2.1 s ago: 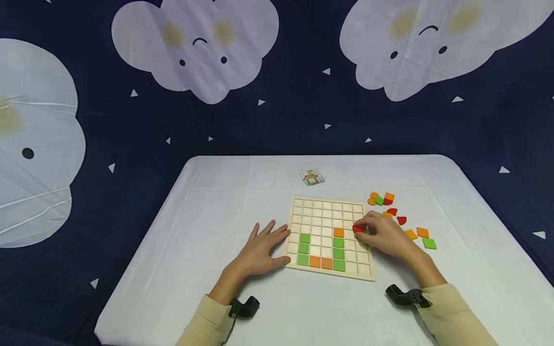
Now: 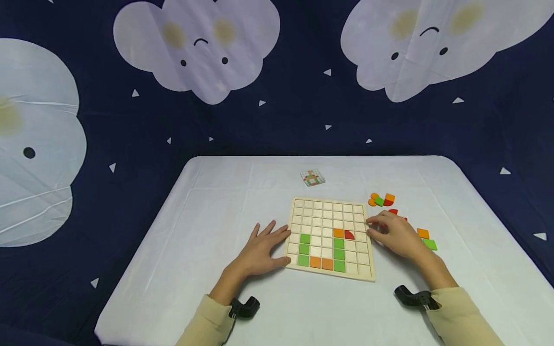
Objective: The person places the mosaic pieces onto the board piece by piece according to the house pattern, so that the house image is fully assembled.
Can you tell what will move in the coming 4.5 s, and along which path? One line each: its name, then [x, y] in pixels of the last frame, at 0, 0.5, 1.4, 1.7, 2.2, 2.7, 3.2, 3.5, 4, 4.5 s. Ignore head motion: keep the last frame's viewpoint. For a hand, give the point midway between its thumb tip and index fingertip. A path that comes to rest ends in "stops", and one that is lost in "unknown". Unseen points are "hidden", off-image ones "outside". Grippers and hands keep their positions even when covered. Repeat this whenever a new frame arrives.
orange square tile: hidden hidden [411, 235] [409, 235] [392, 231] [377, 228] [362, 226] [352, 226] [338, 228] [328, 231]
right hand: [368, 228] [389, 229] [409, 235] [407, 236] [392, 231] [375, 227] [360, 227] [350, 227] [336, 229] [325, 232]

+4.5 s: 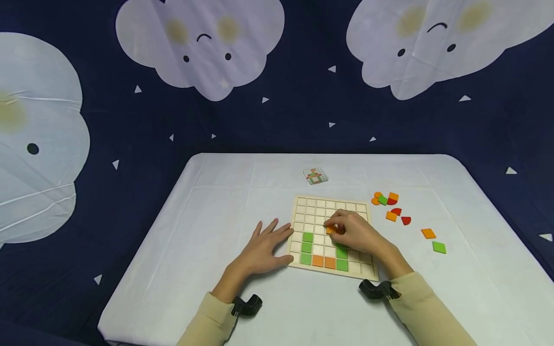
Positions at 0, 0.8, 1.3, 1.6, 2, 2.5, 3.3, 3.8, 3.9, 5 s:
orange square tile: [391, 216] [391, 216] [391, 216] [391, 216] [391, 216] [391, 216] [391, 217] [379, 217] [377, 218] [343, 221]
right hand: [328, 231] [342, 227] [338, 232] [346, 226] [371, 216] [390, 213] [392, 217] [380, 217] [378, 217] [343, 221]

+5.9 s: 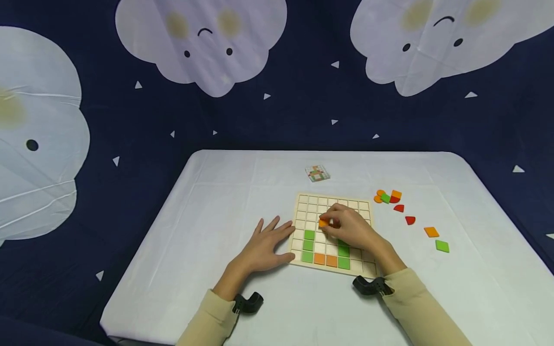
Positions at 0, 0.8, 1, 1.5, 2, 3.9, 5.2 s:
orange square tile: [432, 232] [432, 232] [432, 232] [432, 232] [432, 232] [434, 230] [414, 224]
right hand: [322, 224] [319, 228] [320, 227] [336, 218] [352, 217] [424, 227] [414, 225]

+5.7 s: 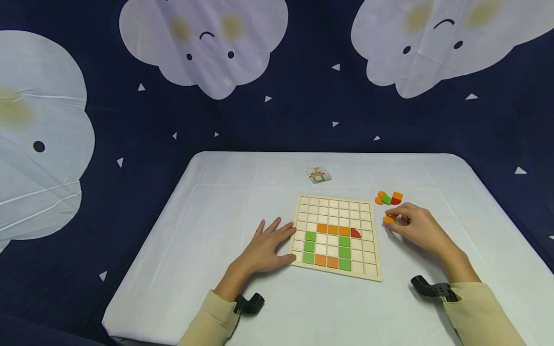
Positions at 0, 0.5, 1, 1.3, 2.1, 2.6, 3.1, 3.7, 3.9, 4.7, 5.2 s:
orange square tile: [389, 220] [368, 215] [349, 216] [337, 218] [313, 224] stops
right hand: [388, 220] [367, 214] [348, 216] [335, 218] [312, 224] [310, 227] [317, 223] [350, 217] [363, 216] [402, 218] [414, 222]

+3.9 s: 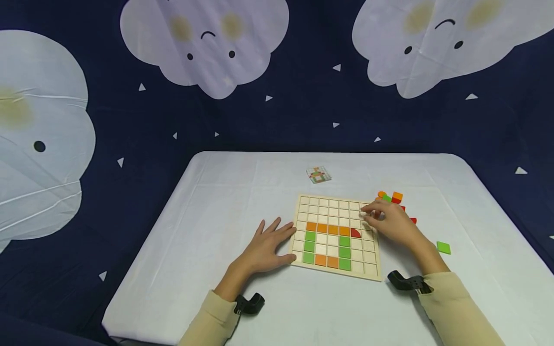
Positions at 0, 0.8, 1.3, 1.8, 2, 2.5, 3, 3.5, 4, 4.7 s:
red quarter-circle tile: [414, 220] [414, 220] [412, 221] [406, 227] [405, 226] [401, 225] [394, 224] [392, 225] [388, 224] [367, 219]
right hand: [364, 215] [403, 217] [415, 221] [412, 227] [410, 226] [402, 227] [394, 226] [393, 224] [389, 225] [369, 219]

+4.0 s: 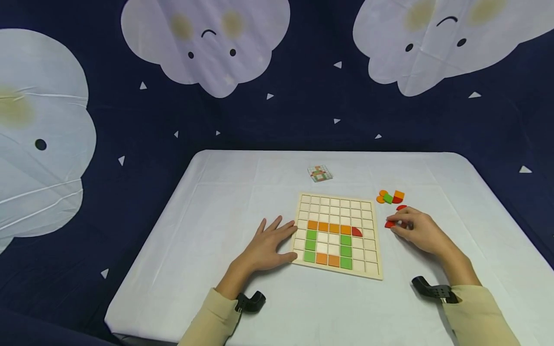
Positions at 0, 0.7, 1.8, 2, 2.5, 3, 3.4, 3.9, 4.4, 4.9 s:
red quarter-circle tile: [390, 224] [368, 219] [331, 219] [324, 220] [310, 222] [303, 223] stops
right hand: [391, 224] [370, 219] [331, 218] [324, 219] [311, 223] [302, 226] [302, 226] [311, 222] [335, 211] [364, 200]

